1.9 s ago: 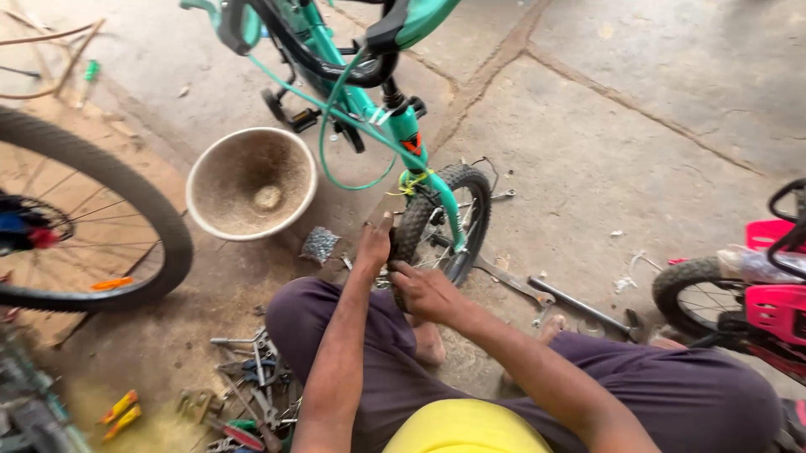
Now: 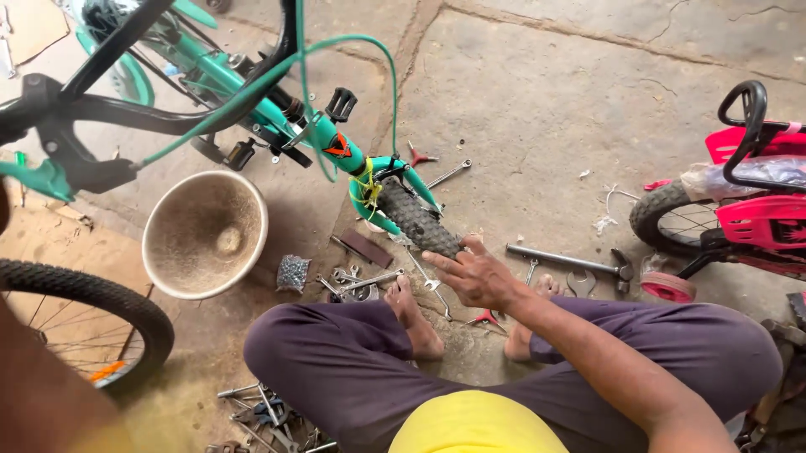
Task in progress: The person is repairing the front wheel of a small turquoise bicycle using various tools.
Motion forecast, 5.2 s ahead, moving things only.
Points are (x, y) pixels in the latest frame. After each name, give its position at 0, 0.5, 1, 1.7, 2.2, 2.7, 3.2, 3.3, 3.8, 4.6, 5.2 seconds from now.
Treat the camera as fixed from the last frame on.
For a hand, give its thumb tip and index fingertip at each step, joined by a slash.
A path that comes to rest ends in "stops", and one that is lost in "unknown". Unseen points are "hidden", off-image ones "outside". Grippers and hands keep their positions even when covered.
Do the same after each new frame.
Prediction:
small turquoise bicycle: (321, 132) (320, 136) (324, 135) (327, 139) (319, 131) (315, 124) (316, 125) (318, 136) (326, 125) (328, 160) (335, 157)
small silver wrench: (421, 271) (421, 271) (421, 271) (421, 271) (421, 271) (410, 258) (413, 287) (410, 302) (436, 251) (435, 312) (432, 313)
right hand: (449, 277)/(444, 278) (447, 279)/(439, 280) (449, 278)/(436, 278) (439, 294)/(427, 288) (424, 272)/(427, 271) (423, 263)/(424, 262) (427, 287)/(425, 282) (436, 305)/(436, 302) (423, 261)/(450, 221) (420, 321)/(445, 297) (428, 332)/(443, 301)

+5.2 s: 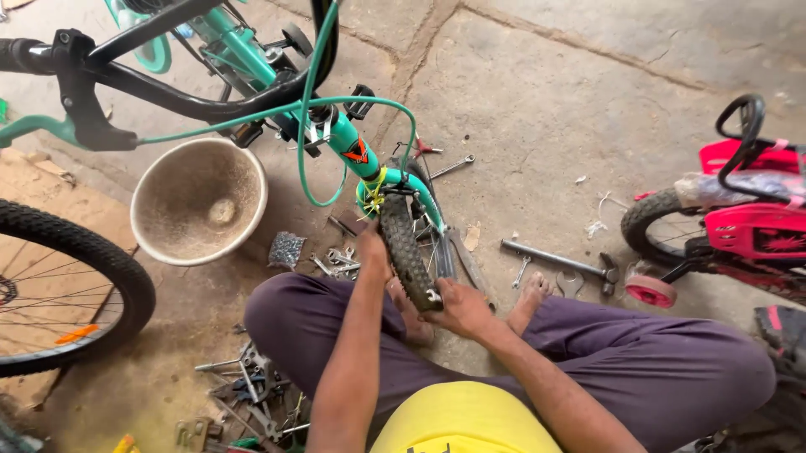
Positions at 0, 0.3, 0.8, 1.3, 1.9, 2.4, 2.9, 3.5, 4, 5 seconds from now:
small turquoise bicycle: (346, 138) (357, 130) (366, 141) (347, 141) (348, 138) (349, 143) (356, 137) (358, 139) (357, 139) (372, 158)
small silver wrench: (435, 297) (444, 290) (405, 157) (384, 163) hidden hidden hidden hidden hidden hidden
left hand: (372, 224)/(381, 218) (357, 179)/(363, 168) (371, 189)/(380, 178) (386, 177)/(377, 159) (397, 173)/(387, 163) (398, 172)/(383, 161) (404, 169)/(393, 155) (409, 172)/(394, 160) (408, 173)/(395, 158) (419, 190)/(408, 169)
right hand: (423, 320)/(439, 292) (443, 313)/(445, 292) (417, 167)/(412, 155) (400, 170)/(392, 162) (399, 175)/(388, 168) (406, 172)/(394, 167) (418, 170)/(410, 171) (416, 177)/(407, 169) (420, 175)/(406, 169) (419, 194)/(409, 188)

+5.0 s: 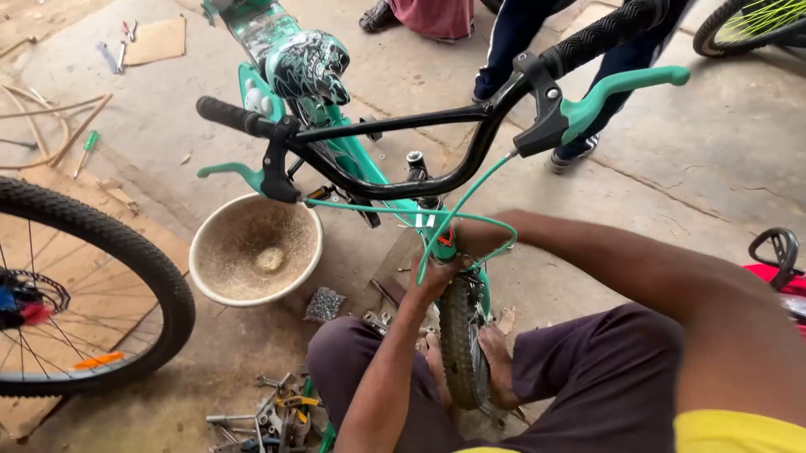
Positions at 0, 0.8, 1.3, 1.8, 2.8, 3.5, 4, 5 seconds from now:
small turquoise bicycle: (435, 224) (419, 197) (410, 202) (402, 207) (417, 203) (413, 205) (420, 203) (423, 211)
small silver wrench: hidden (495, 228) (503, 231) (500, 230) (503, 257) (469, 277) stops
left hand: (469, 259)/(459, 238) (100, 119)/(156, 78) unknown
right hand: (461, 262)/(451, 255) (510, 238)/(500, 223) (513, 239)/(505, 224) (509, 240)/(502, 228) (504, 266)/(501, 261) (473, 284)/(472, 274) stops

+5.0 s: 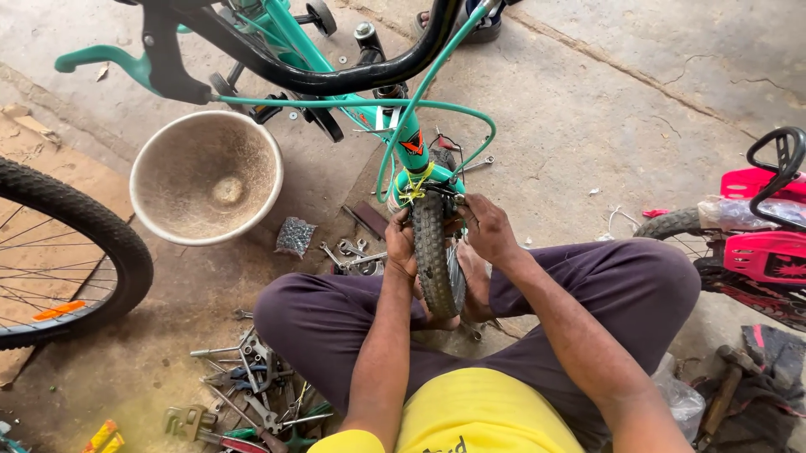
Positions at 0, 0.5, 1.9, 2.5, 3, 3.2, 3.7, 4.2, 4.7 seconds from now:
small silver wrench: (460, 201) hidden (459, 220) (476, 208) (472, 206) (475, 210) (462, 199) (459, 200) (468, 218)
right hand: (461, 208)/(462, 198) (473, 199)/(469, 192) (459, 197)/(442, 201) (455, 209)/(467, 196) (472, 206)/(473, 195) (466, 205)/(472, 199) (473, 209)/(457, 201) (464, 202)/(467, 201) (482, 216)/(482, 214)

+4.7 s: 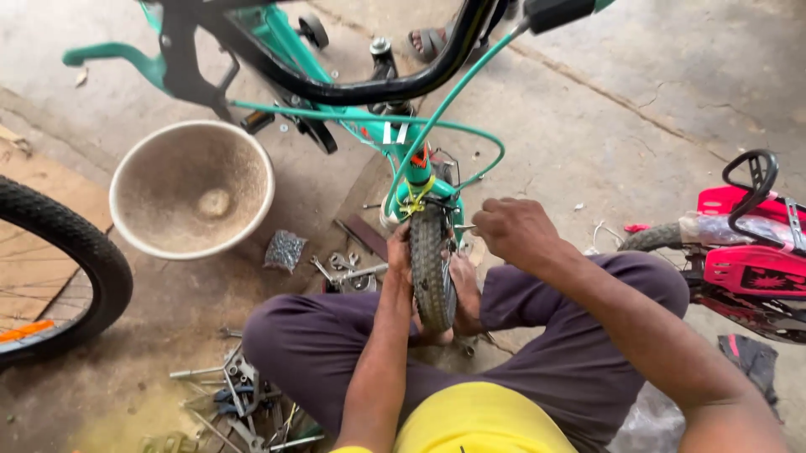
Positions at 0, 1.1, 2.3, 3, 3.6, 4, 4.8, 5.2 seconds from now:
small turquoise bicycle: (409, 143) (410, 138) (406, 141) (409, 151) (397, 135) (404, 124) (409, 126) (391, 135)
small silver wrench: (466, 228) hidden (467, 216) (464, 218) (416, 279) (406, 289) (405, 295) (415, 284)
left hand: (409, 215)/(442, 213) (408, 216)/(441, 216) (405, 216)/(437, 214) (407, 221)/(438, 220) (398, 211)/(435, 210) (158, 133)/(166, 99) outside outside
right hand: (480, 226)/(480, 223) (477, 229)/(479, 223) (479, 222)/(477, 218) (462, 223)/(466, 226) (435, 281)/(434, 277) (419, 295)/(418, 292) (415, 302)/(416, 294) (443, 295)/(432, 289)

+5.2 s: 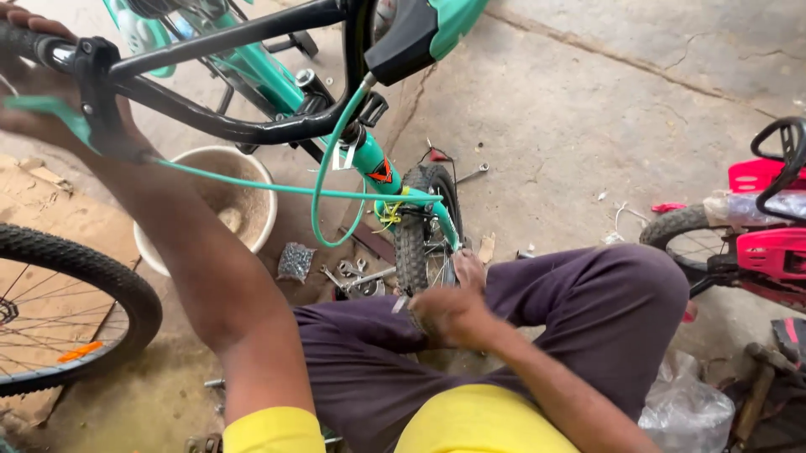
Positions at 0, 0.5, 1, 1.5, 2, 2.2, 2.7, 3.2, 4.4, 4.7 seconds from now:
small turquoise bicycle: (366, 156) (381, 170) (378, 162) (379, 162) (383, 165) (383, 166) (376, 139) (383, 124) (371, 102) (371, 80)
small silver wrench: (402, 303) (449, 203) (496, 211) (451, 235) (444, 229) (443, 227) hidden hidden hidden hidden
left hand: outside outside/(9, 38) outside/(3, 33) outside outside/(20, 52) outside/(17, 53) outside/(1, 9) (307, 173)/(336, 155) (384, 202)/(403, 202) (383, 189)/(407, 194)
right hand: (432, 311)/(417, 308) (469, 187)/(464, 185) (499, 221)/(492, 216) (457, 240)/(455, 229) (450, 232)/(452, 229) (450, 228)/(452, 231) (489, 243)/(484, 241) (401, 278)/(434, 237) (526, 285)/(545, 264) (547, 233)/(551, 227)

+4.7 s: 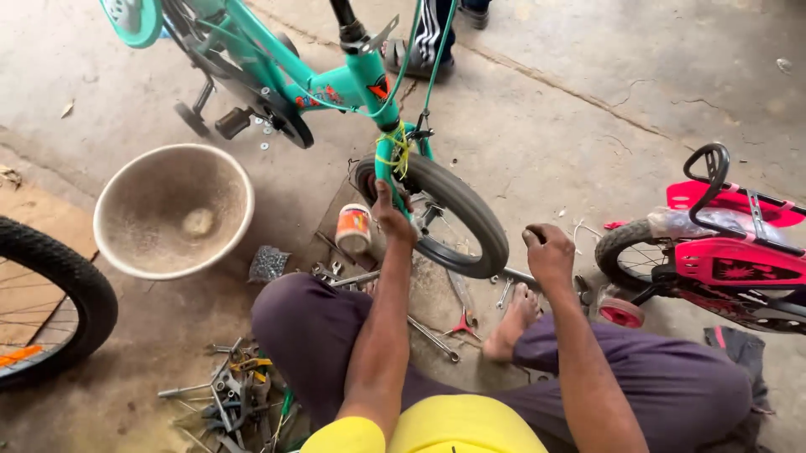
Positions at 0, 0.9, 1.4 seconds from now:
small turquoise bicycle: (369, 78) (421, 66) (445, 108)
left hand: (375, 183)/(397, 191) (422, 171)/(442, 188) (453, 191)/(463, 203)
right hand: (528, 232)/(530, 227) (561, 231)/(568, 223) (549, 216)/(562, 214)

